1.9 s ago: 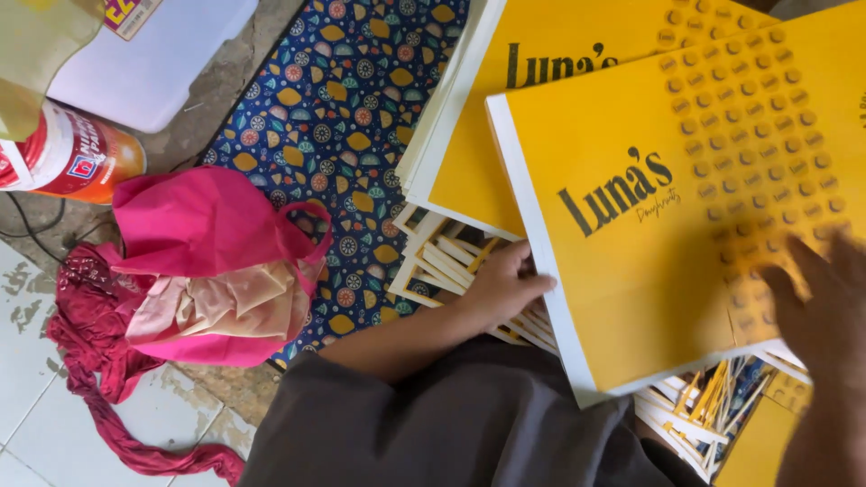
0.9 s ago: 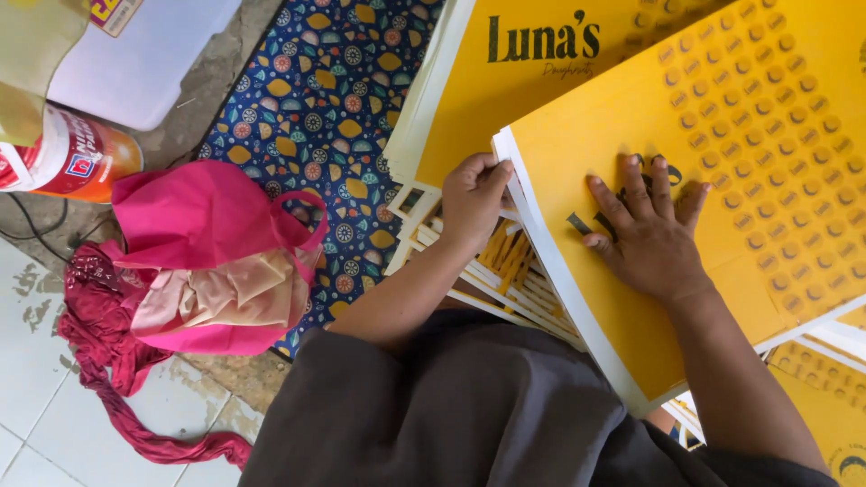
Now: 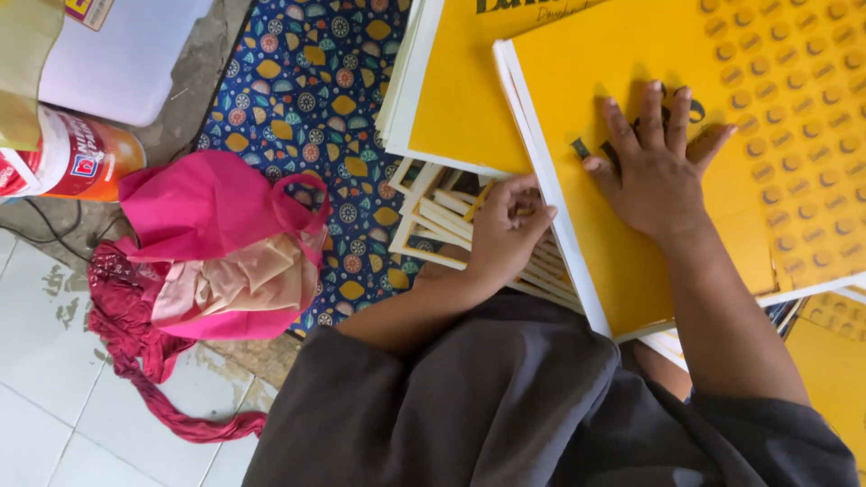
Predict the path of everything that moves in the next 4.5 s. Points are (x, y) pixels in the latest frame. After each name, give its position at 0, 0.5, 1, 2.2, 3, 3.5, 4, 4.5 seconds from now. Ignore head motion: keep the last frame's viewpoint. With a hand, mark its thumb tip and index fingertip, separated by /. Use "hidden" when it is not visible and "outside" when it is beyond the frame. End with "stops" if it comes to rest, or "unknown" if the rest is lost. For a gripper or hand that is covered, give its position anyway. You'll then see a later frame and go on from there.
yellow Luna's doughnut box sheet: (744, 129) (752, 149) (762, 143) (787, 153) (799, 167) (804, 182) (829, 209) (793, 189)
white cardboard edge strip: (798, 292) (792, 298) (793, 297) (789, 316) (796, 339) (728, 287) (752, 306) (693, 276)
left hand: (549, 213)/(536, 182) (540, 216)/(533, 176) (546, 224)/(518, 174) (533, 215)/(496, 163) (515, 203)/(485, 159) (623, 196)/(649, 173) (691, 188)/(725, 178) (639, 159)/(665, 148)
right hand: (588, 160)/(612, 102) (588, 160)/(613, 105) (637, 117)/(660, 69) (657, 128)/(697, 83) (659, 155)/(685, 107) (645, 259)/(628, 260) (658, 259)/(637, 262) (639, 289)/(614, 277)

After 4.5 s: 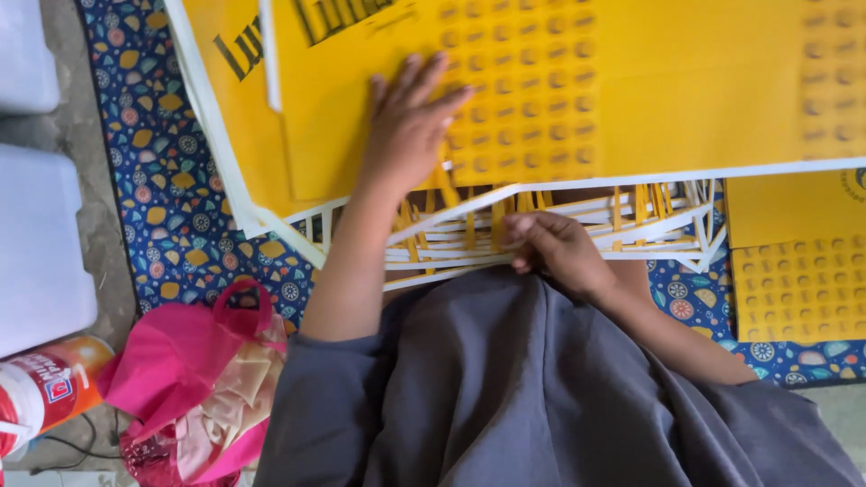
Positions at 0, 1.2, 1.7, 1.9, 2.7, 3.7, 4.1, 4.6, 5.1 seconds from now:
yellow Luna's doughnut box sheet: (595, 61) (578, 68) (502, 61) (497, 55) (532, 35) outside outside (560, 2) outside
white cardboard edge strip: (568, 185) (587, 202) (597, 189) (626, 176) (689, 213) (776, 221) (763, 249) (789, 234) (745, 220)
left hand: (450, 112)/(470, 87) (531, 101)/(536, 59) (480, 101)/(484, 55) (481, 102)/(486, 58) (594, 107)/(584, 34) (600, 117)/(600, 47) (557, 122)/(572, 66) (569, 134)/(580, 83) (576, 131)/(591, 74)
right hand: (526, 225)/(507, 223) (600, 198)/(576, 204) (623, 208)/(599, 202) (739, 174)/(704, 169) (689, 215)/(676, 231) (863, 211)/(840, 212) (810, 226)/(794, 230) (814, 229)/(800, 207) (754, 199)/(802, 172)

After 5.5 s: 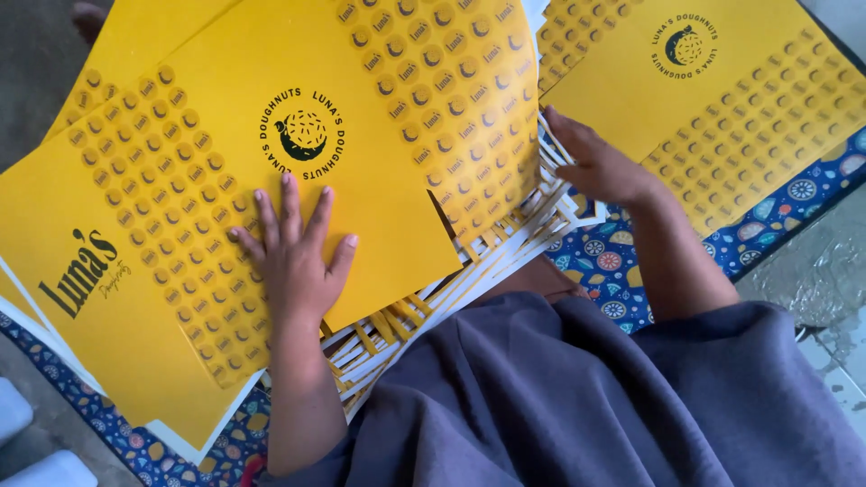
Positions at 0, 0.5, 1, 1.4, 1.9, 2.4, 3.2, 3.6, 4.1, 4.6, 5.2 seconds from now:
yellow Luna's doughnut box sheet: (250, 169) (258, 167) (261, 171) (258, 170) (276, 186) (282, 191) (266, 184) (267, 186) (244, 177) (298, 167) (513, 77)
white cardboard edge strip: (558, 169) (568, 176) (551, 173) (548, 183) (601, 211) (590, 208) (596, 190) (600, 188) hidden hidden hidden
left hand: (353, 236)/(329, 190) (354, 239)/(331, 195) (355, 241)/(333, 198) (355, 240)/(333, 199) (349, 261)/(340, 218) (347, 255)/(326, 216) (364, 250)/(317, 199) (361, 249)/(315, 201) (334, 204)/(289, 166) (417, 292)/(391, 229) (533, 204)/(546, 190)
right hand: (569, 176)/(553, 108) (547, 100)/(548, 105) (551, 94)/(555, 105) (554, 91)/(556, 108) (561, 114)/(562, 103) (561, 113)/(561, 121) (564, 36)/(559, 45) (619, 2)/(610, 18) (589, 143)/(593, 118) (642, 125)/(608, 135) (726, 211)/(732, 200)

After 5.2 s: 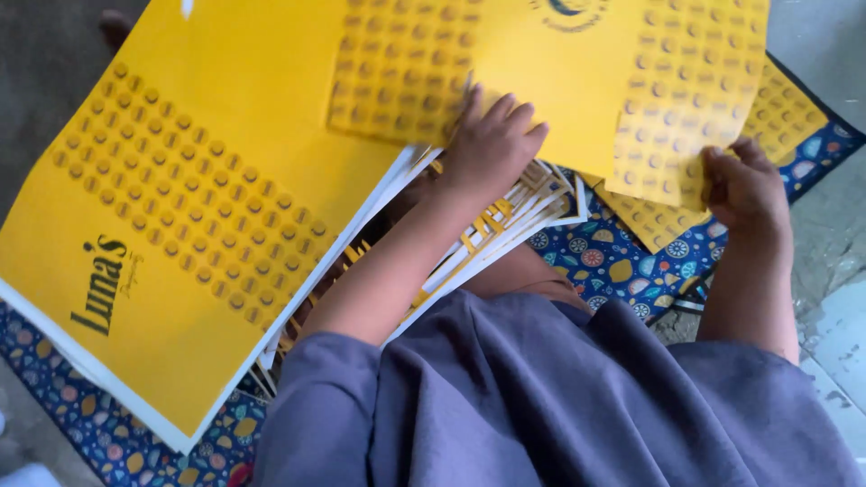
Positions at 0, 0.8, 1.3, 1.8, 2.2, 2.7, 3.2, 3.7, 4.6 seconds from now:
yellow Luna's doughnut box sheet: (501, 47) (628, 35) (604, 55) (591, 90) stops
yellow Luna's doughnut box sheet: (216, 135) (216, 135) (216, 135) (216, 135) (216, 135) (216, 135) (255, 194) (224, 178) (323, 117)
left hand: (527, 143)/(538, 128) (565, 154)/(582, 142) (564, 168)/(577, 151) (556, 192)/(535, 125) (270, 332)/(199, 331) (258, 402)/(190, 388) (240, 448)/(205, 424) (156, 465)/(125, 475) (292, 393)/(286, 372)
right hand: (713, 149)/(719, 139) (703, 190)/(711, 189) (685, 193)/(718, 184) (639, 119)/(677, 92) (323, 256)/(313, 231) (275, 350)/(235, 300) (306, 359)/(265, 316) (265, 262)/(260, 279) (371, 97)/(368, 99)

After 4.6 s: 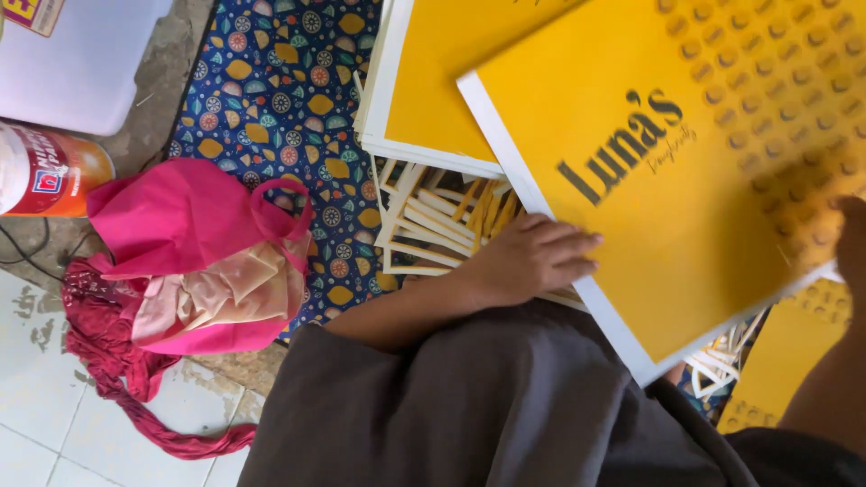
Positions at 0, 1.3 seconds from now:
left hand: (572, 274)/(593, 259) (483, 133)/(468, 87)
right hand: (843, 202)/(826, 195) (674, 177)/(720, 132)

